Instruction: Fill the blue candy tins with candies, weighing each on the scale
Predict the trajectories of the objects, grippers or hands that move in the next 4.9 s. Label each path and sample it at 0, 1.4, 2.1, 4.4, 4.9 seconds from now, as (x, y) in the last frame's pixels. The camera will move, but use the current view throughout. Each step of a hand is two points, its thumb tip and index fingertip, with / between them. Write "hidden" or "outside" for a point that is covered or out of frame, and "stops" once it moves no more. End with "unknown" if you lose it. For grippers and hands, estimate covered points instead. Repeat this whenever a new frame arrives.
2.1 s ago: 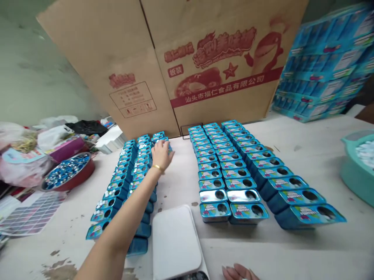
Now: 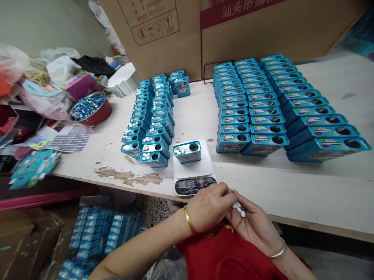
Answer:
blue candy tin: (182, 87) (182, 87) (182, 87) (191, 135) (191, 149)
handful of white candies: (239, 209) (247, 206) (252, 220) (256, 198) (249, 209)
left hand: (231, 205)/(232, 202) (238, 200)/(241, 189) (245, 213)/(247, 210) (191, 133)/(188, 133) (232, 188)/(229, 179)
right hand: (229, 191)/(226, 187) (241, 186)/(231, 179) (241, 201)/(242, 197) (251, 186)/(239, 184) (244, 190)/(234, 188)

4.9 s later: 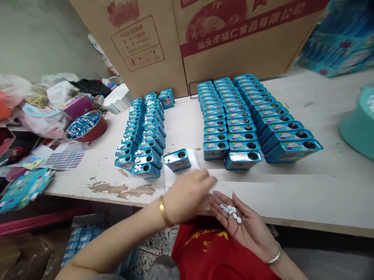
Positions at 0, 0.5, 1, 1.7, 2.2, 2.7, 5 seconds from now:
blue candy tin: (167, 99) (167, 99) (167, 99) (167, 99) (167, 99) (167, 99) (171, 119)
handful of white candies: (231, 212) (228, 219) (217, 200) (221, 204) (229, 222) (228, 219) (238, 192)
left hand: (213, 193)/(210, 185) (222, 216)/(221, 213) (179, 162)/(182, 161) (201, 181)/(202, 182) (225, 217)/(222, 217) (180, 162)/(179, 154) (172, 115)/(168, 116)
right hand: (227, 195)/(217, 194) (219, 201)/(215, 199) (211, 185)/(200, 182) (215, 188)/(208, 186) (219, 207)/(217, 204) (218, 204)/(209, 200) (231, 179)/(228, 190)

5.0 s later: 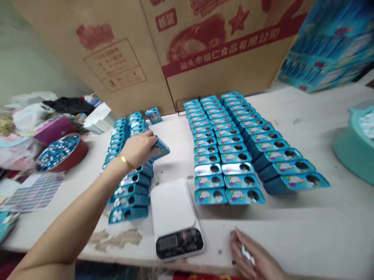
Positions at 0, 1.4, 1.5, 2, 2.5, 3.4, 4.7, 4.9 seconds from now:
blue candy tin: (158, 149) (169, 208) (169, 208) (165, 207) (168, 222) (165, 212) (165, 217) (165, 217)
handful of white candies: (248, 255) (223, 273) (212, 271) (183, 252) (194, 243) (214, 256) (189, 262) (190, 258)
left hand: (158, 148)/(154, 148) (149, 248)/(150, 241) (147, 249)/(148, 242) (164, 226)/(148, 205) (170, 246)/(181, 238) (172, 226)/(158, 201) (180, 270)/(162, 244) (179, 256)/(155, 228)
right hand: (237, 235)/(233, 246) (215, 256)/(216, 260) (204, 259)/(205, 258) (179, 232)/(174, 240) (189, 220)/(188, 231) (206, 244)/(204, 244) (183, 256)/(185, 248) (183, 245)/(183, 247)

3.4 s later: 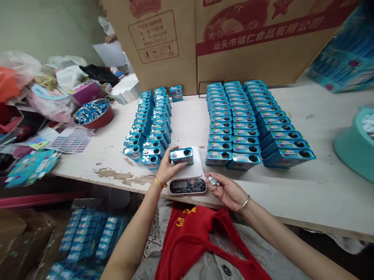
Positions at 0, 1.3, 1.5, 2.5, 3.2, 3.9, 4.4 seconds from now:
handful of white candies: (214, 181) (200, 174) (199, 177) (202, 170) (204, 168) (218, 184) (225, 191)
left hand: (187, 164)/(178, 148) (185, 195)/(174, 180) (187, 184)/(173, 166) (182, 164)/(192, 158) (187, 160)/(184, 150) (213, 185)/(216, 179) (220, 188)/(219, 189)
right hand: (210, 175)/(208, 175) (197, 169)/(197, 170) (195, 169)/(193, 173) (199, 158)/(196, 159) (201, 160)/(198, 162) (214, 174)/(210, 173) (218, 182)/(215, 178)

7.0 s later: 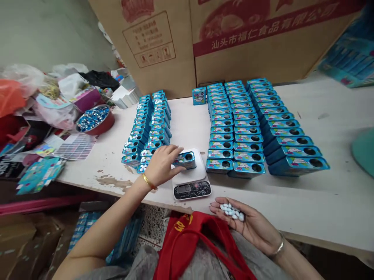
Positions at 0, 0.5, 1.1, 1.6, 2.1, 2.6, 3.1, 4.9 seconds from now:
blue candy tin: (185, 160) (199, 99) stops
handful of white candies: (232, 212) (232, 220) (221, 203) (211, 184) (214, 190) (233, 199) (229, 199) hidden
left hand: (186, 167)/(184, 152) (226, 215)/(223, 213) (212, 199)/(212, 199) (189, 160)/(192, 156) (190, 172)/(190, 157) (170, 152)/(170, 145) (175, 154)/(175, 148) (178, 122)/(178, 117)
right hand: (225, 201)/(217, 200) (221, 204)/(219, 202) (213, 190)/(206, 186) (208, 175)/(199, 171) (209, 182)/(200, 179) (225, 187)/(221, 191) (223, 189)/(219, 191) unknown

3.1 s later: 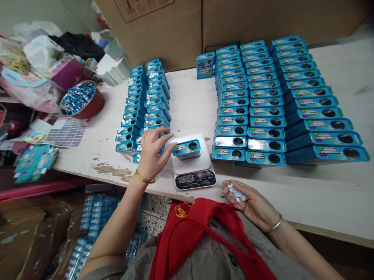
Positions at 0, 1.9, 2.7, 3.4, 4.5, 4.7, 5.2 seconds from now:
blue candy tin: (145, 159) (145, 159) (185, 150) stops
handful of white candies: (237, 193) hidden (229, 206) (234, 201) (216, 169) (220, 172) (221, 177)
left hand: (175, 144)/(175, 136) (178, 102)/(178, 95) (190, 154)/(184, 151) (230, 200)/(228, 195) (198, 152)/(199, 151) (193, 143)/(194, 143) (234, 197)/(233, 193)

